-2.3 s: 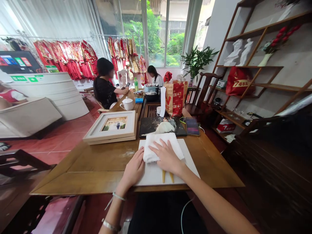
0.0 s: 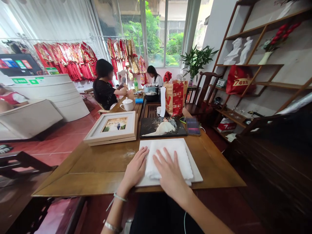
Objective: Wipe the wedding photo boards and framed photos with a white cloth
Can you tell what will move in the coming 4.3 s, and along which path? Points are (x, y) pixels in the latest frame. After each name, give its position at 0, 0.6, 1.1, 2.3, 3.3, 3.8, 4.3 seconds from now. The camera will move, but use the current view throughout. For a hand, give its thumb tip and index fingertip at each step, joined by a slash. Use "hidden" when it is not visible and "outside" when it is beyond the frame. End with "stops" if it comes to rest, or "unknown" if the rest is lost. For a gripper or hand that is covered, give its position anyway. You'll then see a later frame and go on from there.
white cloth: (169, 160) (180, 147) (193, 176) (206, 168) (208, 165) stops
white wedding photo board with stand: (167, 162) (167, 162) (167, 162) (167, 162) (161, 168) (153, 174) (167, 147)
right hand: (164, 175)/(153, 157) (186, 162)/(166, 149) (202, 195)/(177, 178) (210, 182)/(188, 166) (167, 205)/(161, 173) (154, 198)/(147, 174) (176, 177)/(170, 165)

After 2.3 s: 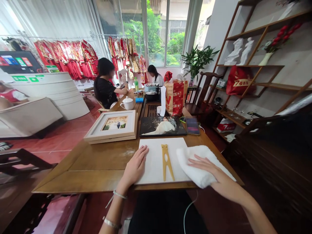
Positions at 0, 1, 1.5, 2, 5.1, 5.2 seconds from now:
white wedding photo board with stand: (165, 161) (158, 165) (153, 171) (167, 145) hidden hidden
dark wedding photo board: (163, 126) (163, 126) (163, 126) (163, 126) (118, 105) (120, 106)
right hand: (209, 181)/(187, 165) (165, 202)/(160, 171) (153, 196)/(146, 172) (175, 174)/(169, 163) unknown

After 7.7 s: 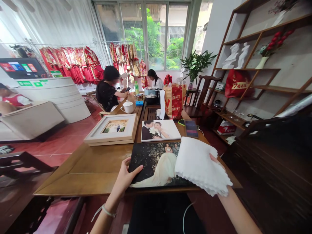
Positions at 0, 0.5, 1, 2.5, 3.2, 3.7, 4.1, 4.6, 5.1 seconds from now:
white cloth: hidden (201, 164) (201, 162) hidden (189, 147) (191, 166) (187, 151) (189, 152) (180, 178)
left hand: (143, 165)/(133, 157) (143, 164)/(134, 159) (138, 162)/(134, 155) (144, 163)/(145, 151) (147, 166)/(148, 153) stops

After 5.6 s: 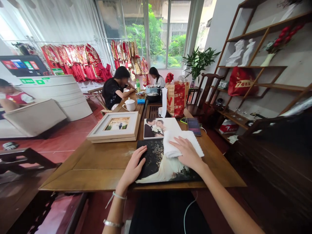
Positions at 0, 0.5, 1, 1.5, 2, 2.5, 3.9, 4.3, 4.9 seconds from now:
white cloth: (182, 144) (190, 161) (164, 164) (166, 152) (163, 143) (164, 180) (184, 141) (202, 180) (187, 143)
right hand: (183, 156)/(169, 143) (196, 179)/(175, 159) (160, 174)/(150, 155) (162, 164)/(152, 149) (159, 150)/(153, 140) (160, 202)/(145, 176) (188, 152)/(173, 140) (208, 198)/(184, 176) (191, 154)/(175, 142)

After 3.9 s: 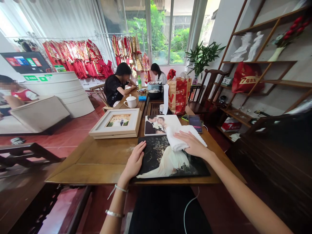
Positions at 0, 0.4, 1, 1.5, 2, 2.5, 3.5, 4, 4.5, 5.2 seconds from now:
white cloth: (184, 138) (201, 176) (187, 140) (194, 162) (180, 154) (179, 143) (161, 164) (176, 148) (155, 136) (160, 173)
right hand: (188, 149)/(174, 137) (207, 194)/(183, 172) (191, 151)/(176, 138) (197, 176)/(177, 159) (186, 171)/(164, 155) (181, 155)/(164, 142) (158, 178)/(148, 158) (175, 161)/(160, 147) (150, 141)/(143, 135) (158, 194)/(143, 171)

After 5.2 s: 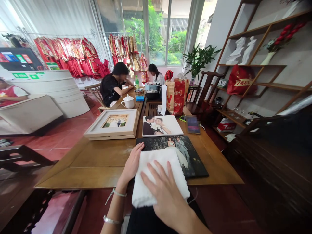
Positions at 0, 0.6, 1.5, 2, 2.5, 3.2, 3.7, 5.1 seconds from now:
white cloth: (159, 175) (174, 141) (169, 141) (187, 165) (185, 139) (192, 146) (197, 160) (176, 139)
right hand: (157, 197)/(141, 174) (171, 153)/(162, 140) (168, 154)/(157, 140) (196, 185)/(169, 165) (187, 150)/(173, 138) (196, 158)/(179, 144) (202, 178)/(179, 158) (175, 151)/(163, 138)

